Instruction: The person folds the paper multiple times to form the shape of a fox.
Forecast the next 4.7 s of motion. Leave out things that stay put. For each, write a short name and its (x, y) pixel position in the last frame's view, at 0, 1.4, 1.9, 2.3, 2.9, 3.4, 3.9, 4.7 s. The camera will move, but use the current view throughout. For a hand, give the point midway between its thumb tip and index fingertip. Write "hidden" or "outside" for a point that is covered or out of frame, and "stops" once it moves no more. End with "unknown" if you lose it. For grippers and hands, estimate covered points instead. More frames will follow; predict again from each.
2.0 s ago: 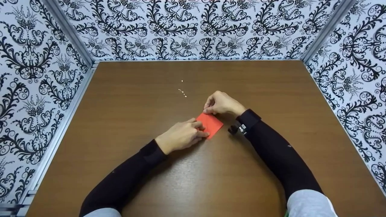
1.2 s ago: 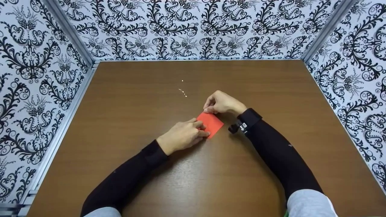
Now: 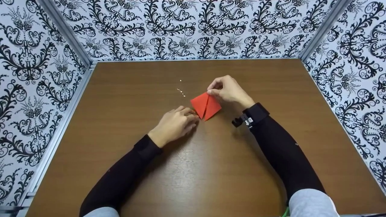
red folded origami paper: (206, 106) (201, 102) (203, 111) stops
left hand: (198, 123) (187, 107) (191, 113) (193, 117) (195, 119) (199, 126) stops
right hand: (210, 94) (206, 107) (205, 123) (206, 127) (208, 120) (210, 113) (212, 113) (206, 124)

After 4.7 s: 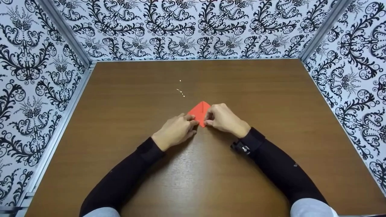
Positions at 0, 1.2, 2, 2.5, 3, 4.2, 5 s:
left hand: (198, 129) (200, 132) (199, 131) (199, 131) (200, 132) (201, 132) (186, 119)
right hand: (206, 124) (209, 123) (219, 113) (220, 112) (208, 122) stops

